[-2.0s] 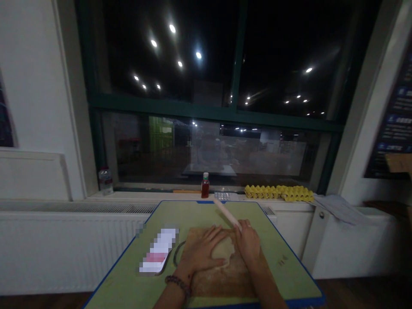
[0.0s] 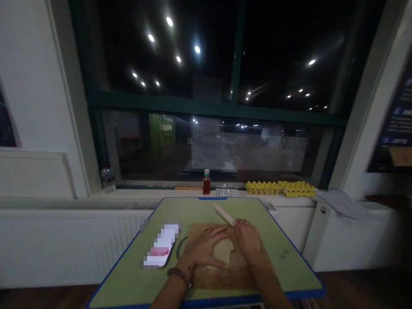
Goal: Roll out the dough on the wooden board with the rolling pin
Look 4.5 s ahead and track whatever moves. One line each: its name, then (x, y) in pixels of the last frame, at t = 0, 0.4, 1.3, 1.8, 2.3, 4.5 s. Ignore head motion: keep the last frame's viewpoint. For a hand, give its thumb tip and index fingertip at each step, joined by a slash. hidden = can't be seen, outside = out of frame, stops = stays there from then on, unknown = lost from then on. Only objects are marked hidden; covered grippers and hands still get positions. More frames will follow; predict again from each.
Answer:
pale wooden rolling pin: (230, 220) (228, 218) (225, 221) (214, 230) (215, 241) (213, 236)
flat round dough: (220, 247) (215, 240) (211, 240) (213, 243) stops
left hand: (228, 274)/(230, 237) (227, 252)/(222, 230) (231, 249)/(217, 234) (232, 267)/(220, 245) (212, 234)/(211, 217) (202, 220)/(197, 217)
right hand: (238, 224)/(236, 226) (237, 224)/(235, 225) (234, 225)/(233, 226) (226, 233)/(221, 229) (223, 240)/(222, 241) unknown

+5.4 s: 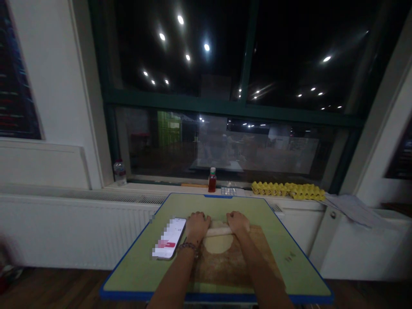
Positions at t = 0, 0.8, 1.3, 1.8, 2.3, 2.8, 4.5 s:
left hand: (208, 217)/(204, 218) (208, 218)/(205, 224) (208, 218)/(205, 222) (210, 226)/(210, 226) (212, 222)/(208, 213) (208, 218)/(203, 217) (212, 219)/(204, 207)

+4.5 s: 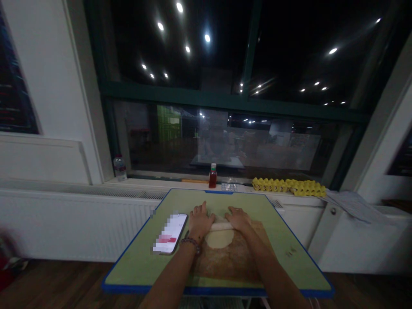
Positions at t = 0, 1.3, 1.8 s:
left hand: (212, 215)/(205, 203) (211, 214)/(207, 217) (212, 214)/(208, 217)

